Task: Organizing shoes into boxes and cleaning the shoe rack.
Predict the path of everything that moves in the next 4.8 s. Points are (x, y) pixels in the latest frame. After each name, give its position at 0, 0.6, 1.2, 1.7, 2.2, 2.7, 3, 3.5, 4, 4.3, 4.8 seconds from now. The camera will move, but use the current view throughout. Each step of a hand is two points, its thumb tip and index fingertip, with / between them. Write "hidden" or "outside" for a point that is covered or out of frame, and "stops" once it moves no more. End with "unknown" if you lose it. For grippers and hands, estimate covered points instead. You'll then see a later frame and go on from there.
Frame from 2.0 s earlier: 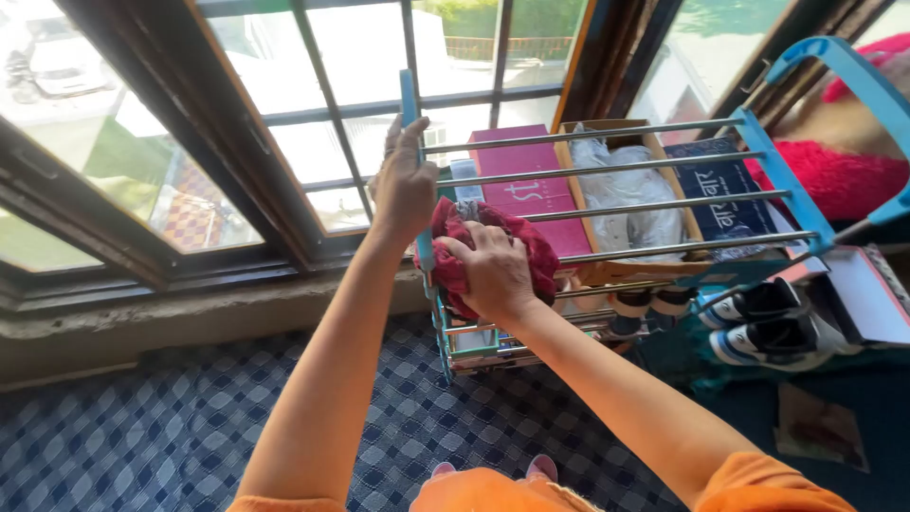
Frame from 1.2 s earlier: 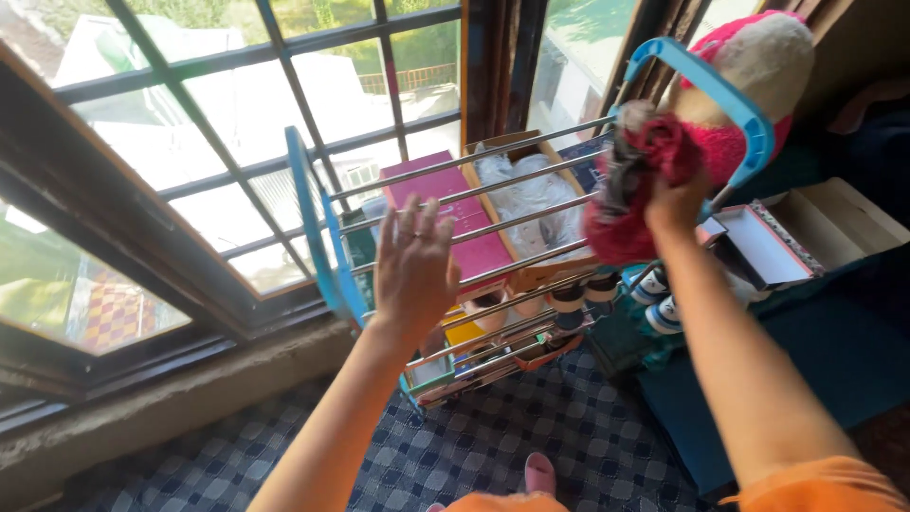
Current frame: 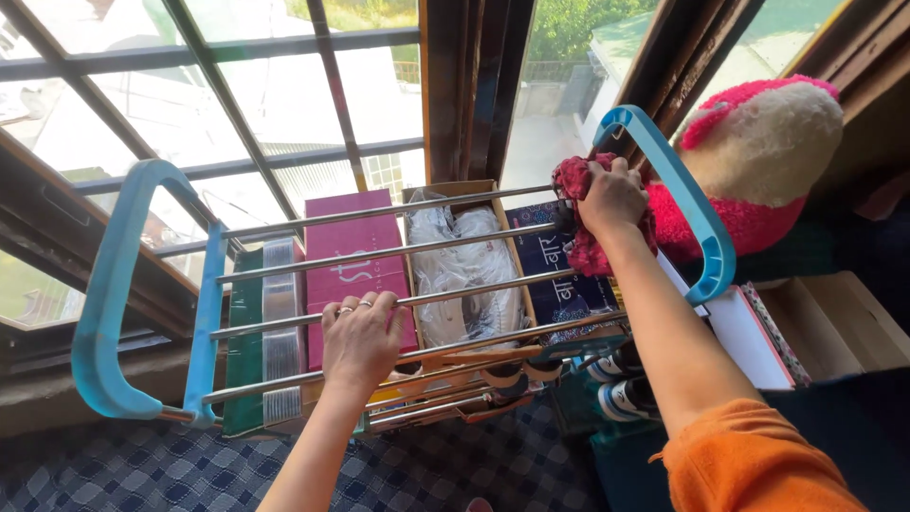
dark red cleaning cloth: (594, 210) (580, 267) (278, 309) (300, 334) (471, 253) (517, 232) (504, 234) (406, 258) (243, 263) (427, 192) (513, 194)
left hand: (404, 310)/(391, 311) (389, 303)/(384, 308) (247, 374)/(213, 327) (266, 322)/(266, 298) (437, 280)/(442, 253) (348, 304)/(314, 279) (337, 311)/(303, 285) (285, 308)/(240, 286) (267, 311)/(202, 285) (314, 291)/(269, 266) (339, 292)/(306, 259)
right hand: (582, 192)/(594, 165) (574, 269)/(604, 236) (271, 340)/(293, 310) (285, 370)/(294, 321) (460, 275)/(483, 225) (502, 253)/(525, 212) (494, 255)/(510, 210) (386, 270)/(414, 226) (231, 265)/(229, 253) (419, 187)/(426, 167) (503, 198)/(525, 168)

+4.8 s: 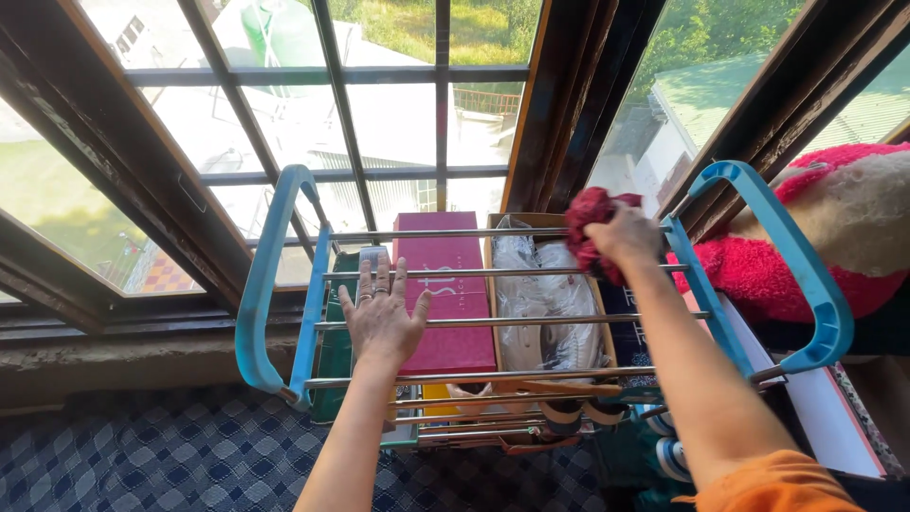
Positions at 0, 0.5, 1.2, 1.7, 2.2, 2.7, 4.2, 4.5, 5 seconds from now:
dark red cleaning cloth: (597, 228) (548, 230) (355, 218) (325, 242) (333, 251) (360, 363) (351, 221) (335, 240) (329, 295)
left hand: (428, 294)/(401, 260) (388, 302)/(361, 267) (371, 307)/(319, 279) (350, 297)/(293, 271) (308, 357)/(207, 349) (258, 318)/(231, 289) (243, 346)/(286, 375) (264, 271)/(258, 237) (258, 261)/(241, 223)
right hand: (588, 230)/(611, 204) (546, 225)/(560, 207) (350, 219)/(353, 196) (317, 264)/(316, 237) (321, 277)/(314, 259) (310, 359)/(301, 342) (343, 230)/(357, 214) (346, 218)/(324, 216) (322, 282)/(304, 279)

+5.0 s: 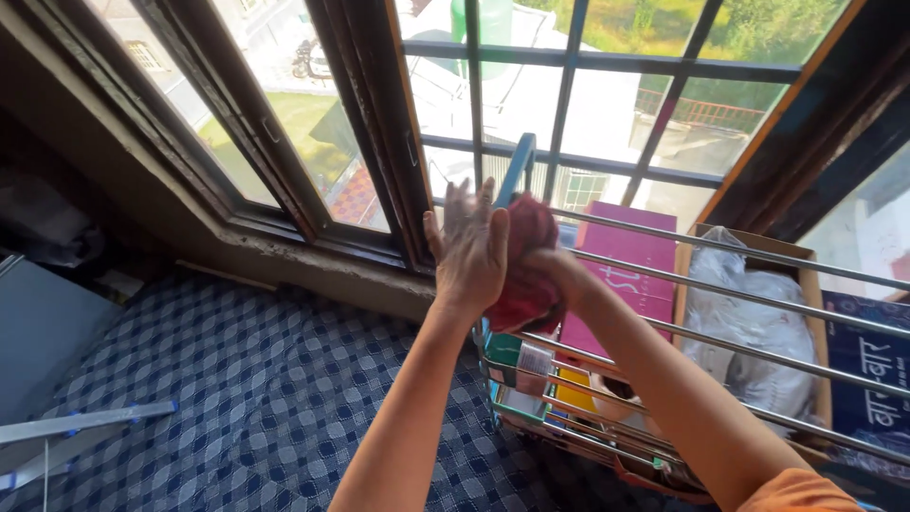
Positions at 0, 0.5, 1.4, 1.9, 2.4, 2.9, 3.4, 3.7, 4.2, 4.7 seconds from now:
dark red cleaning cloth: (526, 265) (530, 281) (835, 425) (781, 328) (586, 280) (856, 386) (793, 292) (563, 232) (655, 263) outside
left hand: (501, 216)/(486, 178) (498, 212)/(492, 189) (532, 271)/(549, 232) (570, 299)/(545, 257) (557, 297)/(521, 251) (579, 303)/(557, 288) (580, 317)/(557, 288) (577, 316)/(551, 283) (572, 315)/(551, 298) (579, 319)/(558, 299)
right hand: (526, 251)/(505, 243) (520, 314)/(519, 272) (806, 445)/(788, 412) (788, 362)/(776, 322) (564, 309)/(559, 291) (844, 395)/(816, 366) (792, 316)/(783, 294) (549, 248)/(543, 237) (634, 276)/(620, 259) (903, 334)/(891, 318)

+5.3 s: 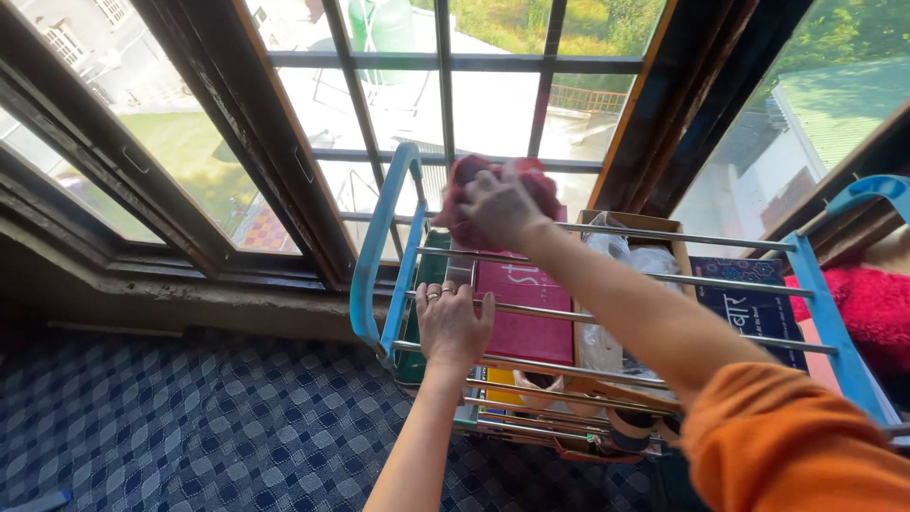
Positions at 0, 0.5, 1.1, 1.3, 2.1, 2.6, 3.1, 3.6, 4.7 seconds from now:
dark red cleaning cloth: (493, 199) (571, 211) (807, 248) (809, 251) (828, 323) (906, 201) outside outside (893, 329)
left hand: (490, 292)/(469, 302) (491, 292)/(473, 304) (491, 292)/(474, 303) (498, 297)/(475, 308) (585, 315)/(558, 286) (679, 352)/(649, 303) (699, 397)/(646, 311) (699, 401)/(649, 313) (701, 409)/(644, 318)
right hand: (478, 219)/(464, 200) (559, 233)/(537, 221) (795, 262)/(805, 230) (812, 250)/(816, 231) (855, 339)/(868, 310) (897, 216)/outside outside (874, 426)/outside (873, 341)/(852, 309)

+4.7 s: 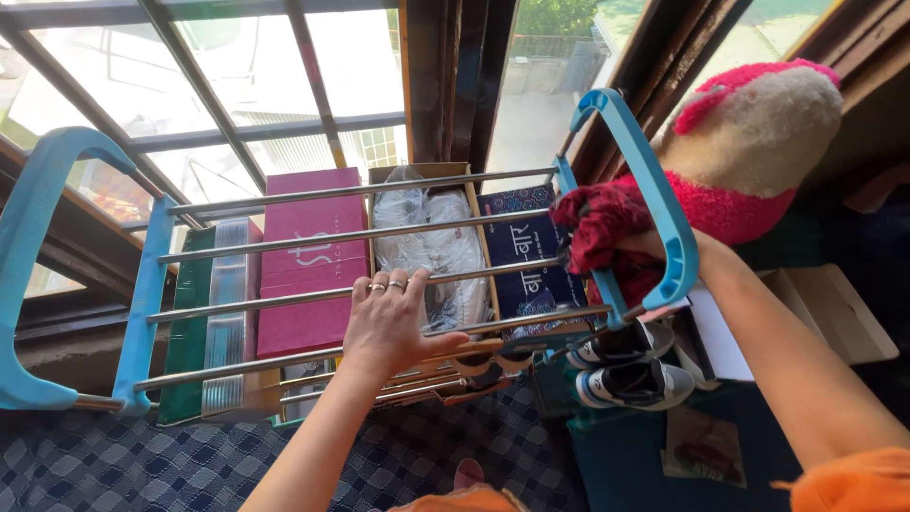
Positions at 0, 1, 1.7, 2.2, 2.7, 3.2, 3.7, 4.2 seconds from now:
dark red cleaning cloth: (609, 230) (529, 340) (282, 382) (546, 334) (539, 263) (269, 301) (230, 254) (438, 230)
left hand: (471, 349)/(419, 274) (320, 357)/(292, 309) (201, 344)/(245, 298) (294, 366)/(280, 351) (292, 357)/(272, 362) (289, 354)/(273, 351) (284, 362)/(262, 363) (280, 349)/(265, 369)
right hand: (596, 245)/(582, 220) (520, 357)/(539, 312) (271, 412)/(278, 373) (543, 338)/(564, 305) (536, 276)/(536, 243) (263, 303)/(272, 286) (230, 256)/(223, 241) (440, 230)/(439, 214)

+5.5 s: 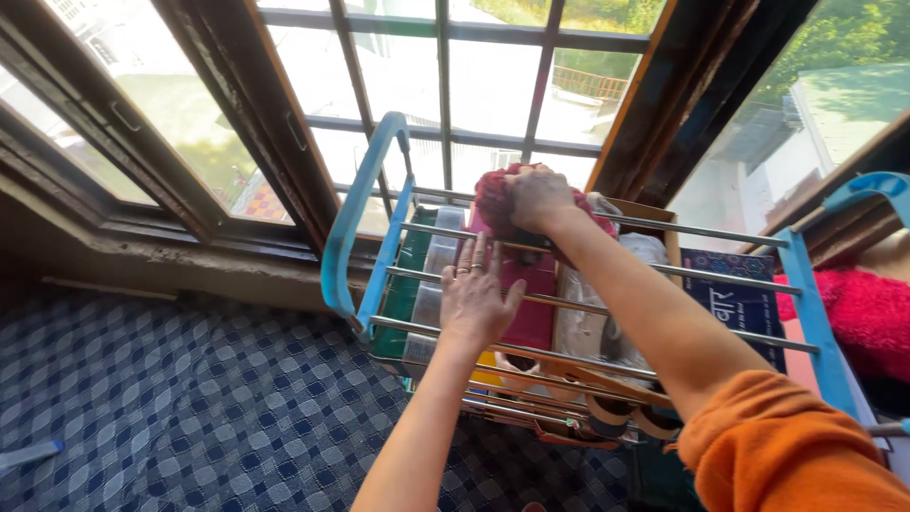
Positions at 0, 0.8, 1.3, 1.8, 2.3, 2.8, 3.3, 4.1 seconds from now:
dark red cleaning cloth: (519, 206) (609, 269) (606, 384) (711, 403) (591, 391) (486, 455) outside outside
left hand: (523, 283)/(493, 238) (499, 283)/(494, 309) (509, 282)/(500, 300) (512, 285)/(503, 299) (513, 284)/(502, 298) (511, 296)/(515, 285) (598, 492)/(614, 465) outside
right hand: (516, 204)/(515, 191) (616, 289)/(607, 267) (586, 406)/(610, 377) (695, 409)/(730, 395) (575, 394)/(614, 381) (483, 454)/(501, 403) outside outside

